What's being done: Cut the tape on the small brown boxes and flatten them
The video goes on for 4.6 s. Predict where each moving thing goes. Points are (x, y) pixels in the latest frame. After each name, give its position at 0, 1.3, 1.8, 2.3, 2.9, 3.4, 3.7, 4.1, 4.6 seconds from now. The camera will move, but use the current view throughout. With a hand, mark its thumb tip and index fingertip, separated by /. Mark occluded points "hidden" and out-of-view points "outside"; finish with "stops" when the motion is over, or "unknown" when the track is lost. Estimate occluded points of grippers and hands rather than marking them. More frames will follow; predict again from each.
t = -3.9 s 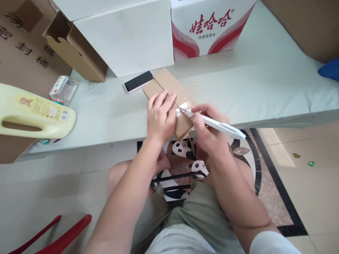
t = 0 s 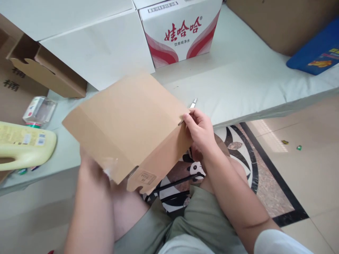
small brown cardboard box: (130, 131) hidden (228, 29) stops
small brown cardboard box: (50, 73) (50, 73) (50, 73) (50, 73) (55, 78) (87, 110) (131, 128) (140, 122) (144, 122)

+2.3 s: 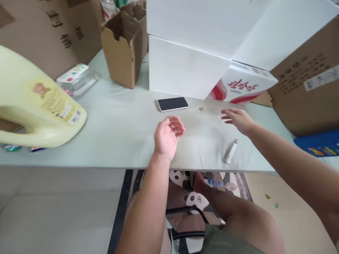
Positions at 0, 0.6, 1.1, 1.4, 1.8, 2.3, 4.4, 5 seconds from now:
small brown cardboard box: (122, 51) (123, 60) (156, 108) (208, 149) (208, 143) (205, 143) (199, 125) (209, 141)
left hand: (171, 119)/(178, 121) (164, 114)/(174, 121) (114, 123)/(116, 119) (162, 126)/(175, 124) (201, 141)/(199, 138) (199, 140)/(197, 122) (191, 131)/(190, 130) (204, 140)/(196, 132)
right hand: (222, 113)/(221, 113) (130, 73)/(127, 68) (194, 113)/(191, 122) (253, 159)/(246, 163) (249, 159)/(244, 147) (249, 162)/(248, 146) (242, 166)/(234, 140) (241, 169)/(238, 152)

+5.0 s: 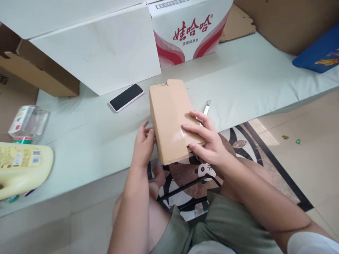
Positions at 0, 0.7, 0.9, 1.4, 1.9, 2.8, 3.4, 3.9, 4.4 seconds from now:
white utility knife: (206, 111) (205, 115) (203, 116) (174, 127) (175, 125) (200, 140) (212, 145) (219, 146) (225, 136)
small brown cardboard box: (172, 121) (160, 128) (158, 127) (157, 128) (158, 129) (159, 126) stops
left hand: (155, 126)/(152, 119) (145, 131)/(148, 121) (143, 133)/(145, 122) (149, 138)/(156, 121) (145, 138)/(154, 120) (148, 136)/(150, 118) (150, 135)/(151, 116) (147, 138)/(152, 117) (148, 138)/(151, 117)
right hand: (188, 145)/(181, 128) (197, 127)/(196, 122) (194, 126)/(198, 122) (185, 146)/(180, 149) (185, 143)/(178, 146) (209, 160)/(200, 143) (218, 144)/(211, 145) (223, 145)/(217, 146) (248, 138)/(238, 140)

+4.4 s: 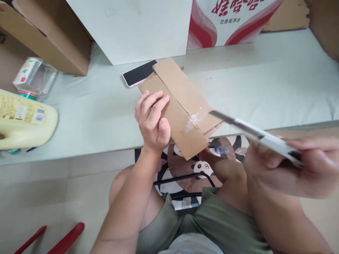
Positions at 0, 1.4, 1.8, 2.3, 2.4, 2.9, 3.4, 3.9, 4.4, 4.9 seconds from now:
white utility knife: (262, 138) hidden hidden hidden hidden hidden hidden (204, 112) stops
small brown cardboard box: (180, 107) (180, 102) (178, 104) (181, 110) (182, 110) (166, 100) (172, 99) (255, 68) outside (281, 18)
left hand: (164, 120)/(171, 97) (129, 102)/(133, 104) (131, 99)/(137, 100) (135, 104)/(136, 108) (142, 106)/(137, 107) (122, 102)/(126, 103) (122, 96)/(124, 95) (115, 98)/(123, 96) (113, 96)/(121, 97) (93, 95)/(102, 100)
right hand: (296, 145)/(285, 144) (226, 141)/(216, 107) (206, 125)/(216, 105) (232, 112)/(224, 115) (235, 114)/(226, 114) (223, 113)/(222, 115) (232, 112)/(228, 115) (274, 108)/(274, 118) outside (252, 87)/(255, 85)

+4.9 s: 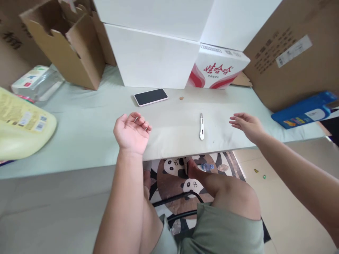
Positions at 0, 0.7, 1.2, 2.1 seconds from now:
small brown cardboard box: (70, 48) (70, 48) (107, 82) (185, 131)
left hand: (125, 111)/(134, 116) (96, 118)/(100, 120) (39, 141)/(51, 139) (164, 109)/(163, 114)
right hand: (232, 118)/(234, 117) (79, 76)/(68, 72) (117, 88)/(116, 96) (211, 142)/(231, 123)

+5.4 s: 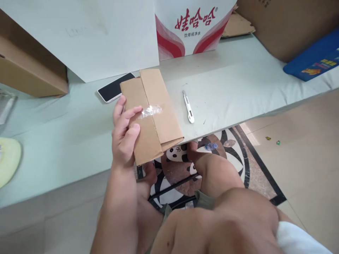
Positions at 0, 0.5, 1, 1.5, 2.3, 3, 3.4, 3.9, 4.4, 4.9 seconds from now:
white utility knife: (189, 107) (189, 107) (189, 107) (189, 107) (189, 107) (189, 107) (186, 108) (184, 116) hidden hidden

